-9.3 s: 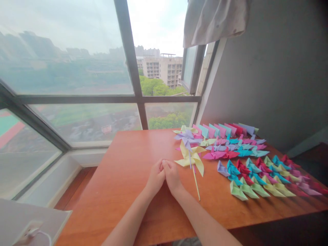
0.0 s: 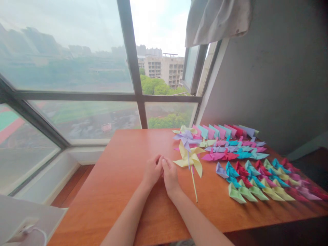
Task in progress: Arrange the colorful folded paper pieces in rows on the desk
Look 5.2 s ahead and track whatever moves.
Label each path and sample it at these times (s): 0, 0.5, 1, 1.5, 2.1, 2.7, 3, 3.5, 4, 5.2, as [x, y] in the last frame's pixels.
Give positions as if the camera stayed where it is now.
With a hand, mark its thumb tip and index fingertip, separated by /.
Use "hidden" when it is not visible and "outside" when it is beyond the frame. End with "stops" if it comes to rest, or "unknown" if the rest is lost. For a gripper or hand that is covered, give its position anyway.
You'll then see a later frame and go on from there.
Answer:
left hand: [163, 158]/[163, 165] [163, 159]/[163, 165] [163, 158]/[162, 165] [163, 158]/[163, 165] [163, 158]/[162, 165] [163, 158]/[162, 165] [163, 158]/[162, 166] [163, 158]/[163, 166] [163, 159]/[162, 166] [167, 164]/[167, 169]
right hand: [163, 160]/[158, 161] [163, 160]/[157, 162] [162, 160]/[158, 162] [162, 160]/[158, 163] [162, 160]/[158, 163] [162, 160]/[158, 164] [162, 160]/[158, 164] [162, 160]/[159, 164] [162, 160]/[158, 164] [189, 165]/[191, 170]

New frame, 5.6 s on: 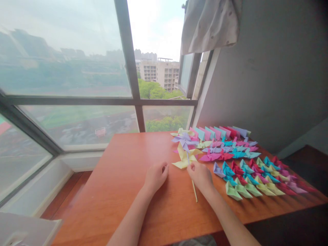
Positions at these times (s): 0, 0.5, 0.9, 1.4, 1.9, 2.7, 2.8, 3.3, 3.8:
purple paper pinwheel: [184, 141] [172, 136] [162, 138] [124, 133] [120, 138] stops
left hand: [167, 167]/[167, 172] [168, 163]/[168, 169] [168, 161]/[167, 166] [129, 151]/[127, 157] [123, 150]/[121, 156] [182, 186]/[181, 193] [183, 186]/[183, 193] [184, 182]/[184, 188] [185, 189]/[183, 198]
right hand: [191, 166]/[191, 170] [180, 170]/[180, 175] [170, 172]/[169, 176] [192, 181]/[194, 188] [197, 193]/[201, 200] [197, 193]/[197, 199] [196, 193]/[196, 199] [188, 197]/[188, 205] [191, 156]/[189, 154]

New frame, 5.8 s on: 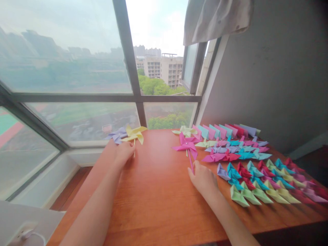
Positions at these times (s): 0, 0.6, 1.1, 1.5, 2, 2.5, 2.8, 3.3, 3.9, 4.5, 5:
magenta paper pinwheel: [187, 143] [187, 143] [167, 143] [173, 155] [179, 164] [149, 147] [100, 149] [106, 153] [109, 150] stops
light green paper pinwheel: [186, 131] [186, 131] [186, 131] [186, 131] [186, 131] [186, 131] [186, 131] [184, 133] [142, 145] [112, 173] [96, 180]
left hand: [138, 143]/[135, 144] [160, 160]/[159, 165] [176, 166]/[175, 175] [178, 185]/[176, 193] [181, 195]/[182, 202] [154, 175]/[154, 181] [114, 161]/[114, 168] [125, 164]/[121, 174] [154, 167]/[156, 168] [120, 171]/[116, 171] [104, 175]/[98, 176]
right hand: [191, 169]/[194, 170] [193, 168]/[193, 170] [176, 179]/[178, 185] [188, 154]/[186, 152] [182, 160]/[182, 158] [185, 155]/[183, 158] [190, 159]/[193, 161] [187, 155]/[187, 156] [172, 179]/[170, 181] [159, 202]/[157, 208] [142, 207]/[143, 211]

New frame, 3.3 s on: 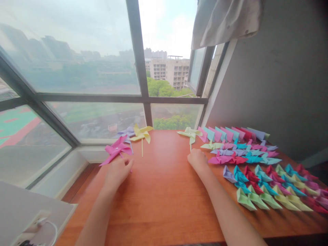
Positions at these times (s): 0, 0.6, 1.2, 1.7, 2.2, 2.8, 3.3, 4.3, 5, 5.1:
light green paper pinwheel: [191, 133] [150, 143] [123, 168] [109, 173] [107, 172] [108, 168] stops
left hand: [133, 160]/[129, 170] [161, 165]/[162, 166] [129, 166]/[126, 167] [115, 169]/[110, 170] [90, 186]/[66, 187] [179, 192]/[184, 191] [186, 194]/[190, 189] [226, 162]/[218, 148] [259, 219]/[242, 176] [256, 219]/[241, 177]
right hand: [193, 155]/[193, 157] [178, 177]/[176, 180] [165, 198]/[163, 204] [149, 201]/[150, 205] [140, 182]/[144, 182] [219, 189]/[214, 183] [242, 161]/[243, 153] [222, 149]/[220, 145] [247, 179]/[244, 172] [242, 180]/[239, 172]

